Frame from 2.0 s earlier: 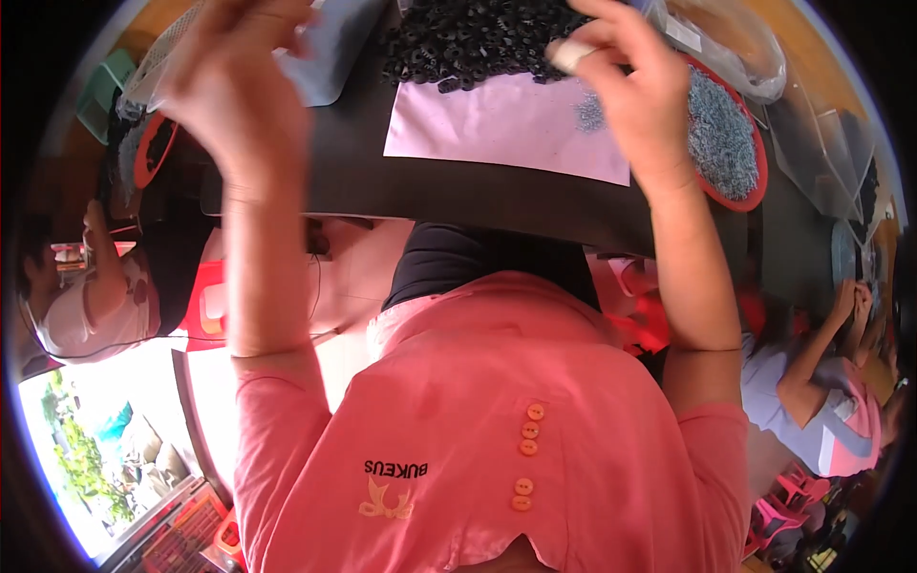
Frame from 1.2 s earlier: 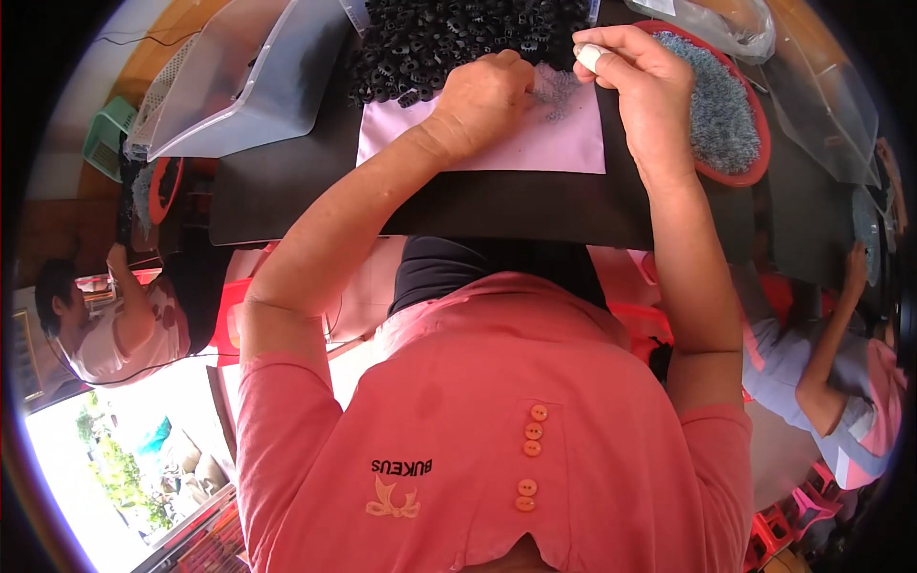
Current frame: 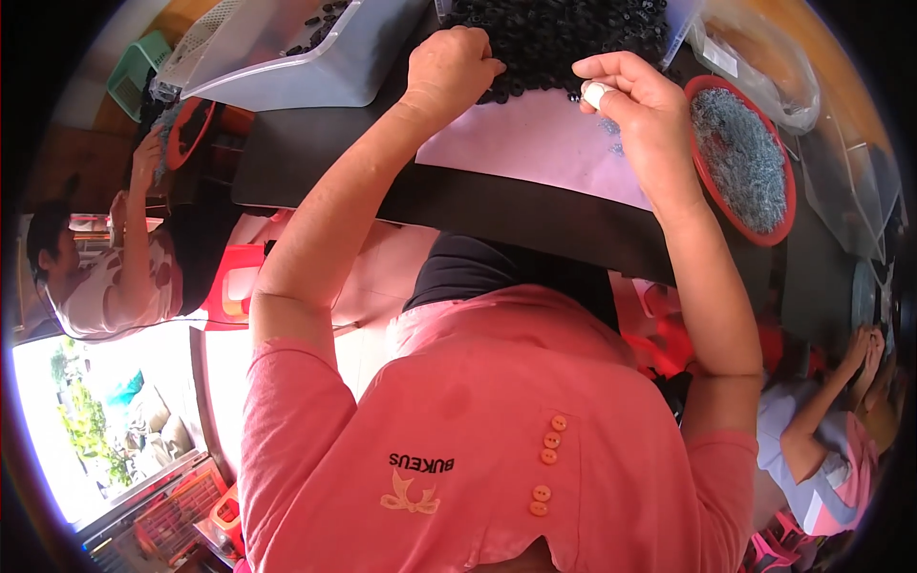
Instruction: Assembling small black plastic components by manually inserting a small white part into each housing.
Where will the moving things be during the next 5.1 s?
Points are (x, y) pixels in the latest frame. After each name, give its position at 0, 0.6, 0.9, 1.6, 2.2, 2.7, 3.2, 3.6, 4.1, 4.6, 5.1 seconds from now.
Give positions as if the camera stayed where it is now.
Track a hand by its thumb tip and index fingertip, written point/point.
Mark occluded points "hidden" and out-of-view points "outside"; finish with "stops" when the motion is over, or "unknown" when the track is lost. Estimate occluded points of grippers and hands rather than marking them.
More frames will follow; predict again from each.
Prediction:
small black plastic housing: hidden (556, 114) (549, 135) (541, 167) (542, 164) (529, 123) (536, 126) (539, 124) (535, 127) (533, 132) (530, 136)
left hand: (498, 65)/(481, 59) (547, 117)/(549, 108) (546, 134)/(550, 130) (541, 173)/(541, 165) (541, 174)/(538, 165) (522, 127)/(525, 122) (531, 129)/(533, 122) (535, 128)/(537, 121) (534, 132)/(532, 125) (534, 140)/(530, 136) (533, 142)/(528, 138)
right hand: (595, 91)/(580, 72) (578, 97)/(564, 75) (559, 121)/(548, 99) (568, 91)/(550, 81) (554, 92)/(547, 86) (560, 120)/(555, 115) (560, 120)/(547, 116) (562, 114)/(546, 104) (563, 124)/(540, 113) (540, 137)/(527, 131) (546, 135)/(520, 121)

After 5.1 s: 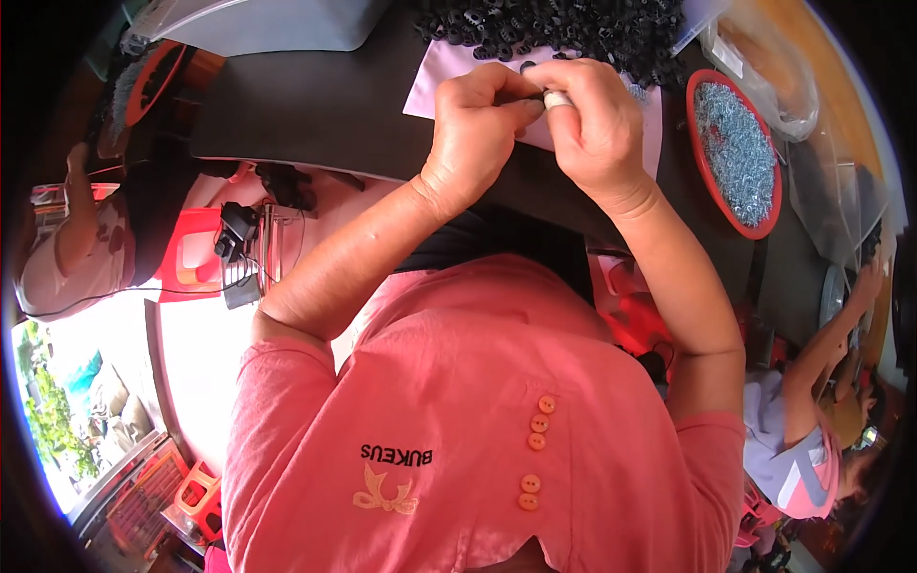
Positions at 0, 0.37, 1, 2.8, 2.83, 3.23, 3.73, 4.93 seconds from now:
small black plastic housing: (527, 66) (527, 66) (527, 66) (533, 83) (532, 89) (555, 73) (584, 103) (558, 92)
tiny silvery pin: hidden hidden hidden (610, 92) (609, 92) (584, 92) hidden hidden
left hand: (538, 104)/(533, 99) (533, 81)/(533, 81) unknown
right hand: (556, 98)/(536, 78) (555, 101)/(553, 62) (651, 53)/(662, 27) (633, 94)/(622, 76) (630, 94)/(619, 76) (603, 92)/(592, 71) (609, 87)/(605, 60) (588, 109)/(580, 65)

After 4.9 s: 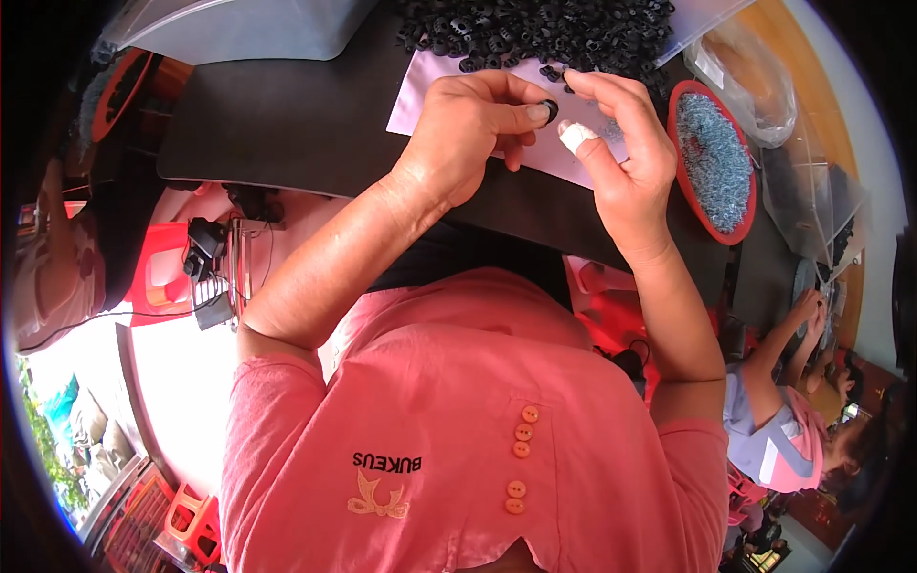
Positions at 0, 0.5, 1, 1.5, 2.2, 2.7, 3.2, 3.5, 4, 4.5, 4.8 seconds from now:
small black plastic housing: (549, 110) (529, 99) (524, 95) (504, 36) (537, 67) (563, 98) (553, 97) (557, 97) (549, 101) (565, 97) (566, 100)
left hand: (540, 106)/(546, 105) (526, 96)/(526, 95) (520, 93)/(522, 90) (497, 40)/(500, 38) (526, 64)/(529, 62) (550, 91)/(553, 94) (546, 94)/(549, 93) (547, 99)/(548, 95) (537, 109)/(532, 104) (555, 106)/(550, 92) (555, 99)/(558, 94)
right hand: (580, 130)/(577, 86) (583, 97)/(585, 90) (572, 90)/(570, 84) (488, 133)/(481, 124) (589, 90)/(569, 72) (588, 91)/(564, 66) (581, 89)/(564, 63) (580, 94)/(563, 64) (561, 102)/(550, 89) (590, 100)/(581, 78) (595, 92)/(589, 71)

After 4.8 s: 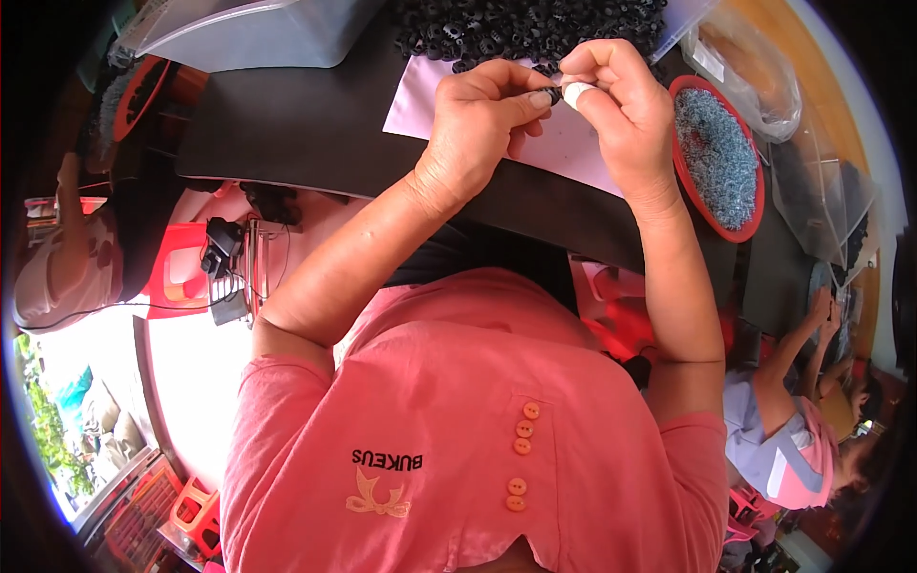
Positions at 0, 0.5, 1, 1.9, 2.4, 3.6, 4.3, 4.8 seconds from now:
left hand: (544, 96)/(548, 91) (540, 98)/(542, 92) (536, 94)/(537, 86) (539, 96)/(540, 86) (534, 98)/(534, 90) (551, 90)/(548, 100) outside (577, 83)/(582, 70)
right hand: (581, 86)/(572, 66) (571, 85)/(560, 61) (562, 89)/(546, 77) (564, 99)/(558, 84) (553, 101)/(557, 96) (552, 110)/(566, 84) (605, 81)/(632, 51) (691, 111)/(690, 90)

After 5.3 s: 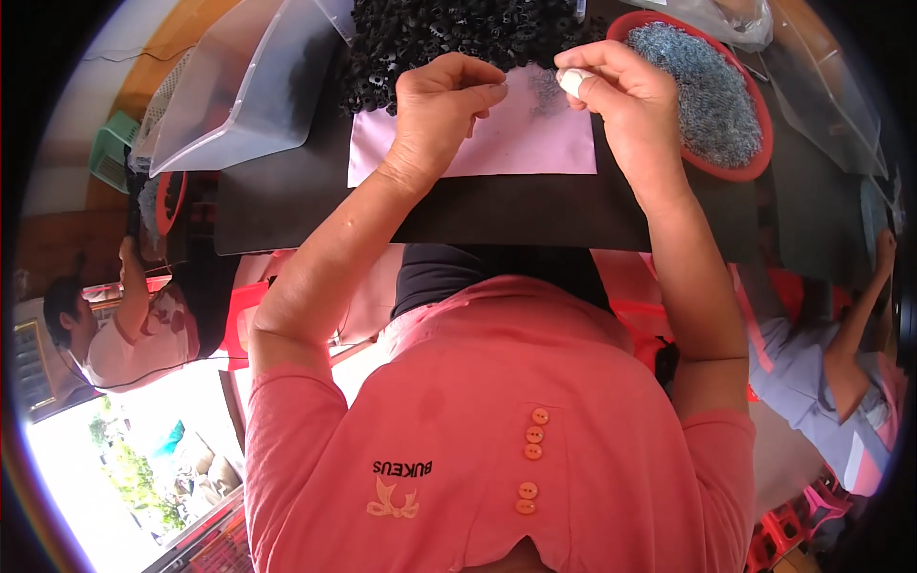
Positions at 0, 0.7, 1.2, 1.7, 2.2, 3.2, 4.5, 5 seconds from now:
tiny silvery pin: hidden hidden hidden (484, 104) (502, 90) hidden (479, 91) hidden
left hand: (500, 90)/(502, 80) (484, 100)/(472, 81) (475, 104)/(468, 83) (476, 107)/(465, 84) (474, 103)/(473, 94) (462, 88)/(468, 102) (468, 108)/(465, 94) (472, 123)/(470, 110)
right hand: (570, 74)/(563, 61) (498, 83)/(474, 65) (531, 87)/(504, 65) (498, 95)/(479, 83) (522, 82)/(501, 54) (487, 94)/(476, 91) (496, 91)/(486, 79) (491, 109)/(466, 98)

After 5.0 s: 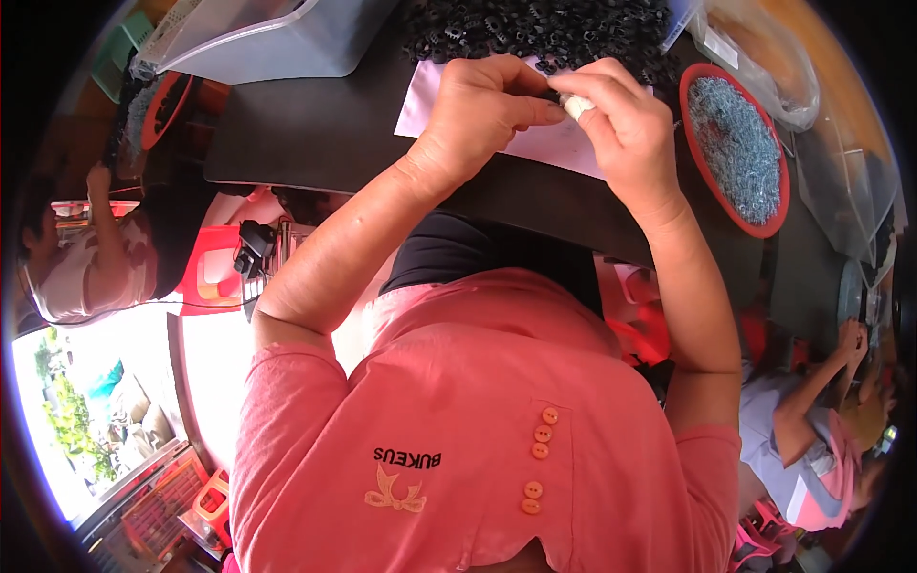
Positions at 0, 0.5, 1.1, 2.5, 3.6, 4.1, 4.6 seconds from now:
small black plastic housing: (553, 96) (493, 86) (500, 94) (547, 40) (559, 53) (554, 59) (553, 51)
left hand: (554, 110)/(553, 97) (497, 91)/(496, 87) (501, 103)/(499, 97) (537, 36)/(542, 34) (552, 62)/(552, 57) (553, 69)/(551, 64) (547, 54)/(550, 56)
right hand: (578, 104)/(562, 85) (557, 132)/(559, 122) (565, 69)/(560, 63) (586, 27)/(566, 20) (577, 54)/(565, 48) (571, 66)/(564, 51) (572, 67)/(568, 33)

